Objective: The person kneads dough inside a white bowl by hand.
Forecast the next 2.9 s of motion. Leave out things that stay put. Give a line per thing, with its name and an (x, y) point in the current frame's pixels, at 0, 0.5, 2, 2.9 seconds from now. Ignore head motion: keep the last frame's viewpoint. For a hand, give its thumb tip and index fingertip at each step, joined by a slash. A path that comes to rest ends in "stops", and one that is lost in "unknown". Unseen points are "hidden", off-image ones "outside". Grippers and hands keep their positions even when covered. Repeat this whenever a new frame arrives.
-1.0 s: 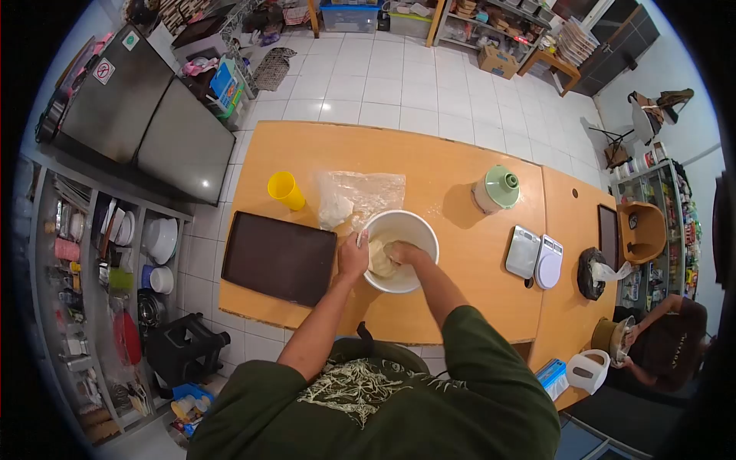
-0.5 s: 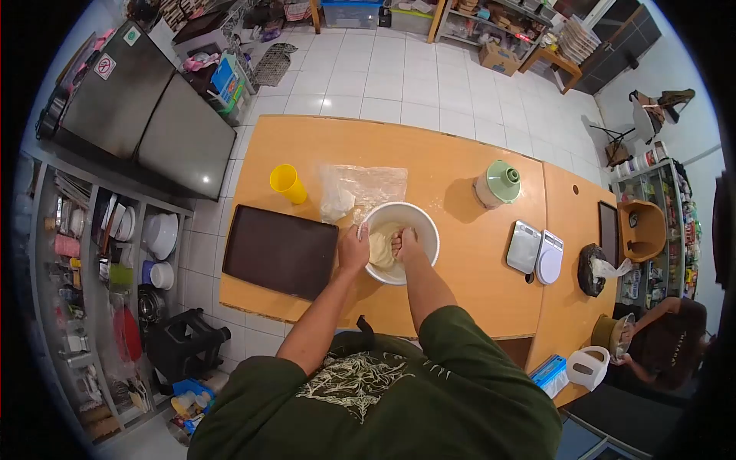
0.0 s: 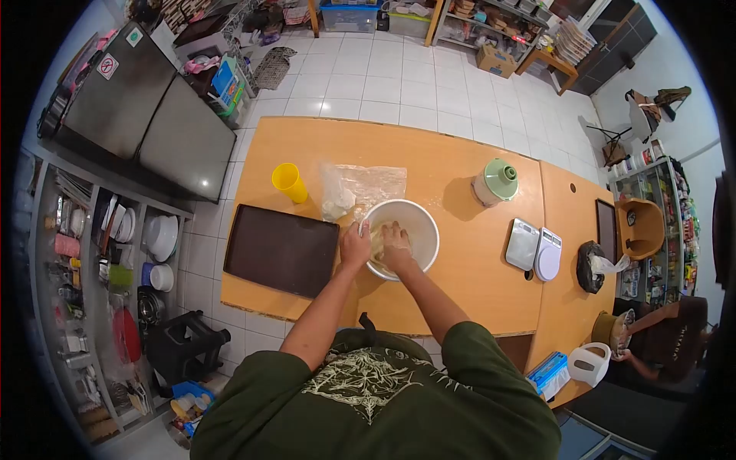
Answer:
right hand: (378, 245)/(386, 226) (388, 235)/(386, 226) (390, 241)/(392, 223) (400, 235)/(398, 226)

